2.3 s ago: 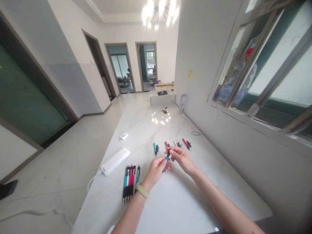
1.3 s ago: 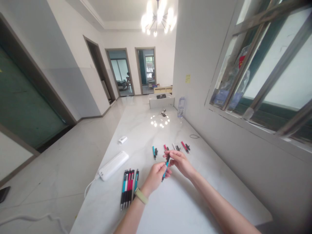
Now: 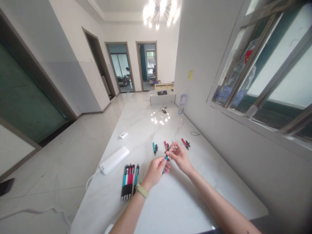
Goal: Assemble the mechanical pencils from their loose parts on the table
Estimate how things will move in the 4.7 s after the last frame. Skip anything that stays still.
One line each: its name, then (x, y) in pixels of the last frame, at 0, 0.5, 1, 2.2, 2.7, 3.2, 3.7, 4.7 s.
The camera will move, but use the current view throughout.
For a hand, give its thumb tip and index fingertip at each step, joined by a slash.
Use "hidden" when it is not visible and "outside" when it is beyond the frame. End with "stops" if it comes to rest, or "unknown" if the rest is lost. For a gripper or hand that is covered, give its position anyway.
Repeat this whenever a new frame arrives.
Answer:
teal pencil with black grip: (166, 161) (166, 162) (166, 164) (168, 163) (170, 168) (168, 166) (159, 157) (162, 157)
left hand: (166, 159)/(169, 162) (167, 159)/(170, 162) (167, 159)/(170, 163) (169, 161)/(172, 164) (172, 164)/(174, 169) (170, 162)/(171, 168) (161, 154)/(164, 155) (162, 159)/(165, 157)
right hand: (168, 152)/(171, 149) (167, 153)/(171, 151) (167, 153)/(171, 152) (171, 150)/(165, 151) (172, 152)/(169, 159) (170, 150)/(166, 155) (169, 164)/(167, 168) (173, 149)/(171, 145)

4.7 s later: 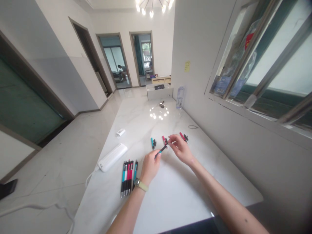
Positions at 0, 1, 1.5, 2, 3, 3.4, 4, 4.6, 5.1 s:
teal pencil with black grip: (160, 152) (157, 152) (155, 150) (149, 151) (149, 149) (148, 150) (149, 148) (147, 149) (148, 152)
left hand: (160, 154)/(163, 151) (157, 153)/(160, 148) (152, 151)/(156, 148) (144, 145)/(133, 140) (141, 144)/(138, 141) stops
right hand: (171, 143)/(168, 140) (167, 148)/(164, 147) (164, 149)/(166, 155) (161, 151)/(161, 158) (158, 153)/(161, 160) (159, 157)/(161, 161) (158, 154)/(160, 160) (156, 158)/(159, 163) (158, 159)/(160, 164)

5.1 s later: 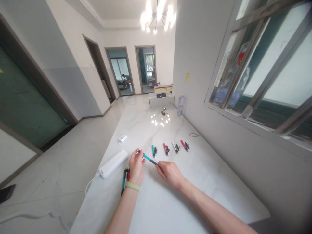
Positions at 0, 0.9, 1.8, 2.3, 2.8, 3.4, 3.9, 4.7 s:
teal pencil with black grip: (148, 159) (147, 160) (148, 158) (151, 157) (154, 159) (154, 160) (160, 199) (137, 183)
left hand: (143, 150)/(139, 148) (143, 151)/(139, 148) (143, 151)/(139, 149) (148, 151)/(142, 146) (151, 154)/(146, 149) (152, 154)/(147, 147) (148, 152)/(147, 151) (133, 180)/(136, 168)
right hand: (158, 166)/(161, 171) (157, 168)/(159, 173) (157, 166)/(160, 172) (159, 162)/(160, 173) (161, 155)/(162, 169) (157, 162)/(158, 173) (154, 172)/(157, 173) (137, 168)/(137, 166)

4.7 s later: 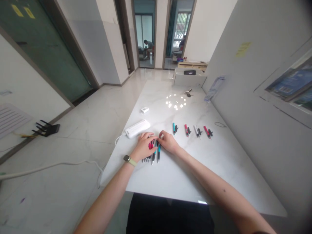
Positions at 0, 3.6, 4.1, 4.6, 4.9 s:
teal pencil with black grip: (159, 151) (166, 143) stops
teal pencil barrel: (174, 128) (180, 141) (177, 145) (179, 151) (177, 149)
black grip sleeve: (176, 129) hidden (182, 144) (188, 143) (192, 142)
right hand: (159, 139)/(159, 138) (181, 144)/(179, 143) (181, 144)/(177, 140) (183, 144)/(177, 140) (190, 136)/(187, 134)

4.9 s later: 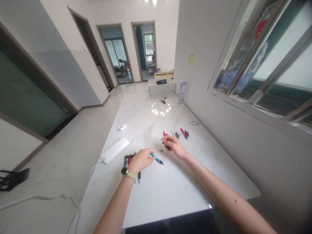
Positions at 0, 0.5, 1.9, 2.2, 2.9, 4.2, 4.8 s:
teal pencil barrel: (156, 159) (156, 158) (156, 148) hidden hidden hidden hidden
thin white refill: hidden hidden (165, 139) (166, 143) (160, 146) (159, 147) (158, 145)
left hand: (154, 156)/(154, 155) (155, 157)/(157, 154) (156, 146)/(158, 148) (165, 150)/(166, 156) (161, 147)/(161, 152) (162, 148)/(160, 147) (161, 147)/(158, 145)
right hand: (164, 143)/(162, 141) (162, 143)/(160, 141) (165, 129)/(166, 133) (166, 139)/(168, 143) (161, 144)/(163, 149) (161, 142)/(165, 146) (160, 144)/(162, 149)

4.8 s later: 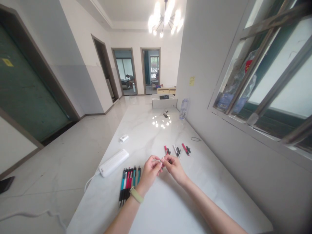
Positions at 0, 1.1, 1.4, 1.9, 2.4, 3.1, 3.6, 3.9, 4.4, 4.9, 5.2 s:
teal pencil barrel: hidden hidden hidden hidden hidden (146, 161) (149, 163) (152, 164) (154, 164) stops
thin white refill: (159, 161) (161, 161) (161, 162) (159, 161) (151, 155) (153, 156) (157, 158) (158, 160) (160, 161) (161, 162) hidden
left hand: (163, 163)/(160, 161) (163, 162)/(163, 163) (164, 164)/(165, 164) (162, 162)/(161, 164) (152, 155)/(152, 156) (153, 157)/(154, 159) (155, 159)/(157, 161) (157, 162)/(159, 163) (159, 163)/(161, 164) (160, 164)/(162, 162) (161, 164)/(162, 161)
right hand: (162, 159)/(164, 165) (164, 158)/(165, 162) (163, 158)/(167, 163) (166, 157)/(164, 160) (168, 163)/(164, 161) (162, 168)/(163, 169) (165, 158)/(165, 161) (167, 158)/(166, 160) (165, 160)/(164, 160) stops

